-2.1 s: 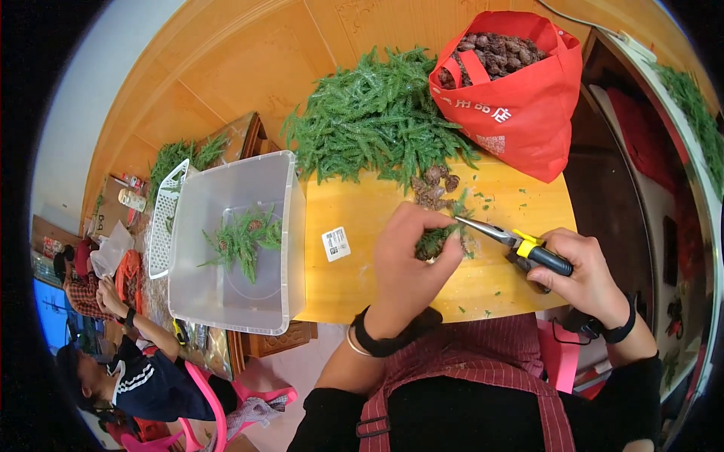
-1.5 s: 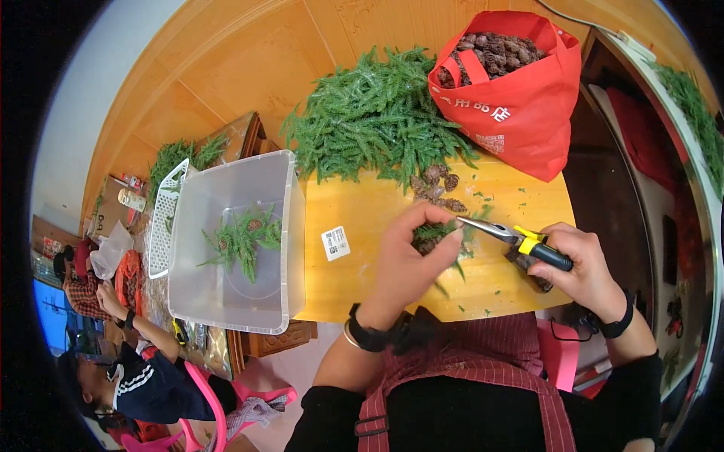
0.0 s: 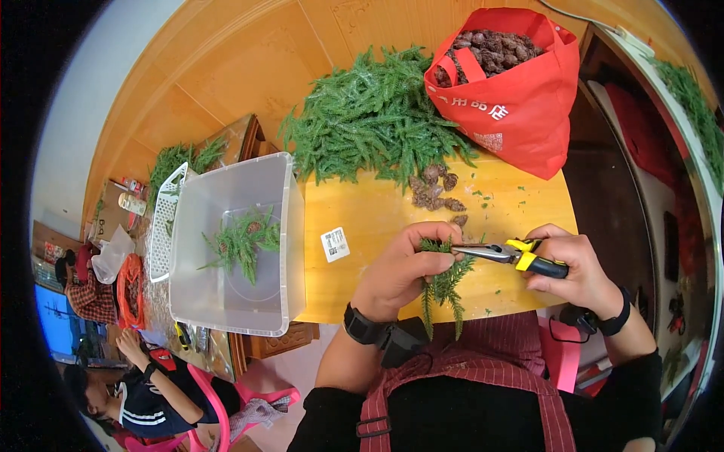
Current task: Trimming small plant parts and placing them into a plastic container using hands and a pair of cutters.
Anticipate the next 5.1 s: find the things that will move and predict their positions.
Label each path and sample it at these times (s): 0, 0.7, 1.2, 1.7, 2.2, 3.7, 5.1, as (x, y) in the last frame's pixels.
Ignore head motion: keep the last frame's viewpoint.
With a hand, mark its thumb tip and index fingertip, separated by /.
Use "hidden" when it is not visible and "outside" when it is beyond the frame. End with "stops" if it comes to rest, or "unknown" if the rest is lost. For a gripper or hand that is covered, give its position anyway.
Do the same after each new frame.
yellow and black needle-nose pliers: (516, 257) (520, 252) (523, 250) (527, 240) (526, 238) (528, 239) (538, 253)
green sprig wreath with pine cone: (442, 275) (444, 270) (447, 279) (441, 239) (451, 236) (459, 244) (447, 252)
left hand: (447, 264)/(454, 243) (454, 257)/(458, 243) (454, 264)/(463, 252) (454, 241)/(450, 222) (449, 247)/(449, 215) (467, 258)/(456, 234) (460, 256)/(453, 243)
right hand: (526, 293)/(539, 273) (528, 289)/(541, 265) (530, 280)/(546, 258) (535, 278)/(549, 266) (532, 277)/(546, 266) (538, 280)/(561, 256) (566, 272)/(572, 274)

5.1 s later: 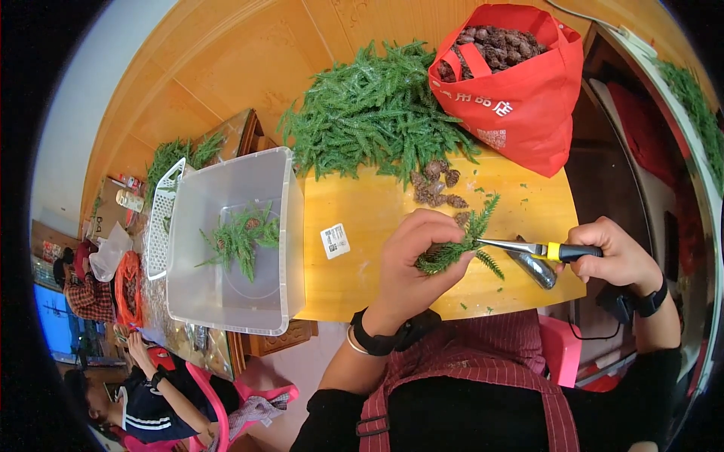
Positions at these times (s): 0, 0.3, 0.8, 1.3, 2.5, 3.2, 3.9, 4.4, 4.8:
yellow and black needle-nose pliers: (543, 251) (545, 258) (548, 267) (553, 276) (525, 241) (528, 243) (539, 241) stops
green sprig wreath with pine cone: (452, 250) (455, 256) (460, 259) (468, 268) (445, 243) (448, 244) (452, 248) stops
left hand: (465, 253)/(458, 240) (462, 256)/(461, 247) (466, 259)/(466, 249) (474, 269)/(482, 260) (462, 249)/(454, 234) (465, 249)/(460, 238) (473, 261)/(457, 238) stops
right hand: (571, 271)/(577, 273) (574, 279)/(584, 276) (578, 274)/(579, 286) (593, 254)/(602, 286) (542, 288)/(567, 255) (546, 278)/(568, 255) (559, 271)/(578, 245) (560, 269)/(586, 244) (562, 268)/(592, 251)

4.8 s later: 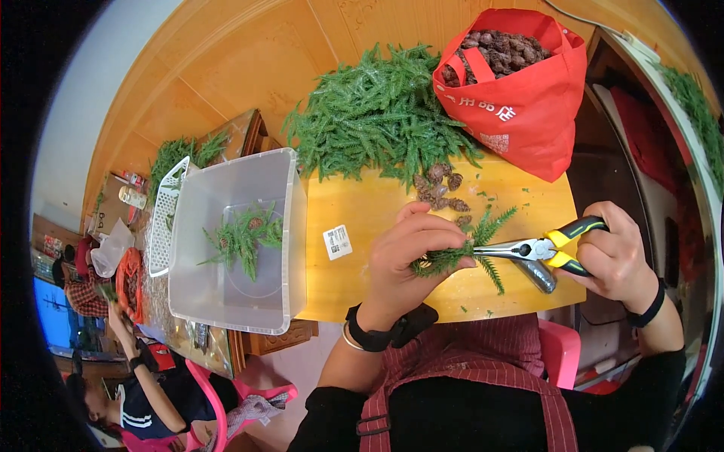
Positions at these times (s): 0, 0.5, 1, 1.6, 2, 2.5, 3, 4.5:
yellow and black needle-nose pliers: (541, 250) (547, 252) (543, 253) (533, 249) (528, 245) (525, 242) (535, 242) (537, 203)
green sprig wreath with pine cone: (455, 255) (464, 245) (456, 263) (447, 256) (446, 252) (439, 247) (446, 248) (252, 233)
left hand: (472, 265)/(459, 246) (468, 262)/(466, 254) (471, 263)/(465, 251) (461, 253)/(458, 242) (456, 246)/(452, 235) (456, 244)/(447, 232) (471, 254)/(454, 235) (297, 212)/(281, 172)
right hand: (561, 273)/(592, 256) (563, 269)/(588, 250) (559, 275)/(584, 255) (543, 286)/(565, 259) (540, 280)/(563, 257) (540, 286)/(561, 254) (555, 274)/(576, 256) (552, 238)/(559, 226)

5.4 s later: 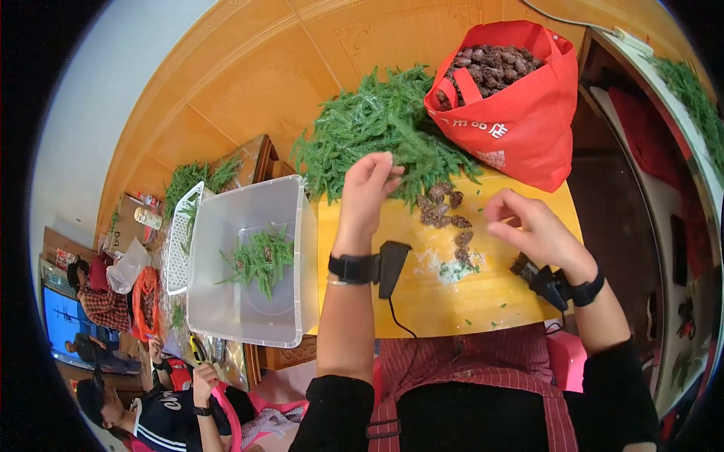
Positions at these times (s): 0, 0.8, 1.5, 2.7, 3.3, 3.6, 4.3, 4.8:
green fir sprig: (407, 147) (442, 220) (447, 225) (468, 240) (480, 241) (470, 230) (469, 233) (468, 237)
left hand: (389, 158)/(393, 161) (434, 240)/(425, 204) (424, 223)/(428, 210) (458, 249)/(453, 226) (462, 262)/(456, 247) (461, 261)/(455, 255) (457, 258)/(444, 249) (459, 260)/(445, 259)
right hand: (492, 230)/(492, 216) (457, 227)/(464, 176) (461, 234)/(471, 181) (482, 250)/(481, 219) (483, 261)/(501, 253) (486, 263)/(512, 227) (494, 243)/(495, 235) (495, 254)/(492, 250)

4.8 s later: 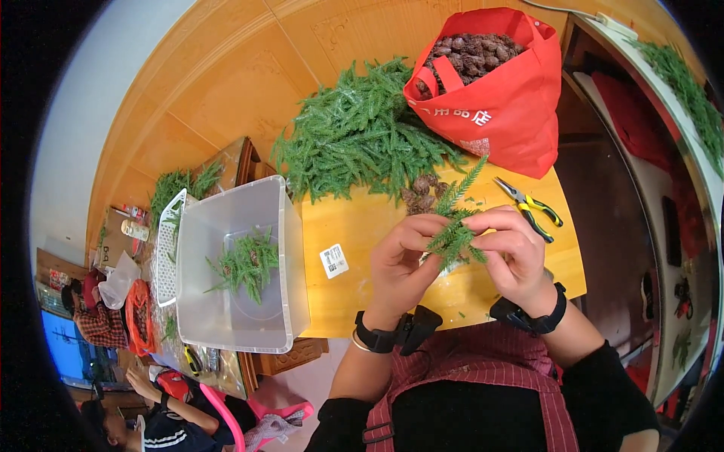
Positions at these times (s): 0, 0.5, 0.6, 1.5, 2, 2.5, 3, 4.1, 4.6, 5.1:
green fir sprig: (455, 228) (459, 232) (460, 235) (450, 240) (449, 243) (382, 222) (365, 254) stops
small brown pine cone: hidden hidden hidden hidden hidden (450, 247) (450, 247) (445, 230) (450, 239) (453, 241)
thin wire piece: hidden hidden hidden hidden hidden hidden hidden (477, 221) (467, 231) (467, 234)
left hand: (448, 253)/(432, 252) (451, 257)/(439, 230) (452, 258)/(437, 221) (435, 232)/(418, 195) (427, 225)/(427, 198) (400, 236)/(384, 205) (440, 253)/(431, 234) (447, 244)/(429, 220) (461, 252)/(436, 229) (460, 253)/(441, 226)
right hand: (484, 245)/(481, 241) (474, 244)/(484, 223) (475, 242)/(480, 216) (457, 263)/(452, 205) (465, 255)/(452, 210) (469, 242)/(468, 177) (487, 236)/(487, 231) (512, 191)/(510, 186) (491, 218)/(492, 214) (488, 224)/(494, 220)

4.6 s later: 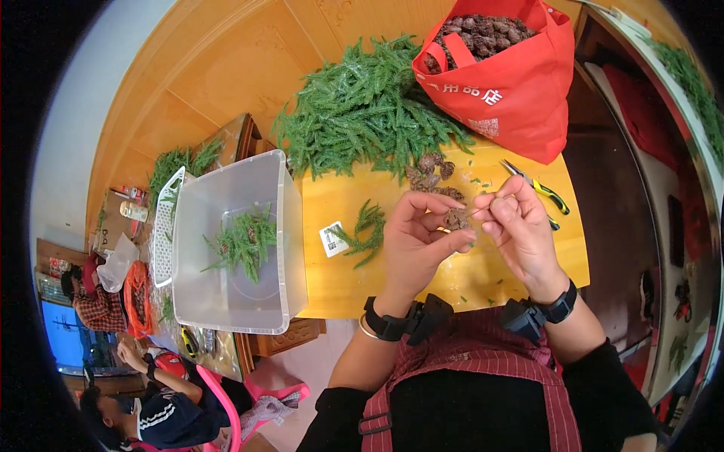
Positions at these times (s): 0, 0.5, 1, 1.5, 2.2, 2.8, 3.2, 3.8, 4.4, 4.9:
small brown pine cone: (456, 219) (459, 221) (459, 222) (459, 221) (463, 236) (458, 231) (459, 232) (468, 244) (464, 248) (465, 241)
thin wire piece: (474, 211) (473, 215) (473, 218) (473, 216) (474, 220) (442, 215) (446, 214) (461, 222) (478, 237) (477, 230)
left hand: (466, 234)/(441, 208) (465, 235)/(447, 205) (446, 225)/(453, 205) (433, 215)/(451, 202) (440, 225)/(460, 219) (453, 231)/(464, 213) (459, 235)/(467, 212) (463, 246)/(478, 228) (463, 248)/(475, 235) (459, 248)/(451, 240)
right hand: (500, 199)/(501, 195) (497, 206)/(502, 201) (496, 207)/(501, 205) (493, 206)/(496, 202) (486, 207)/(485, 203) (482, 220)/(479, 214) (483, 221)/(481, 218) (482, 232)/(487, 229) (481, 248)/(471, 225) (476, 244)/(469, 231)

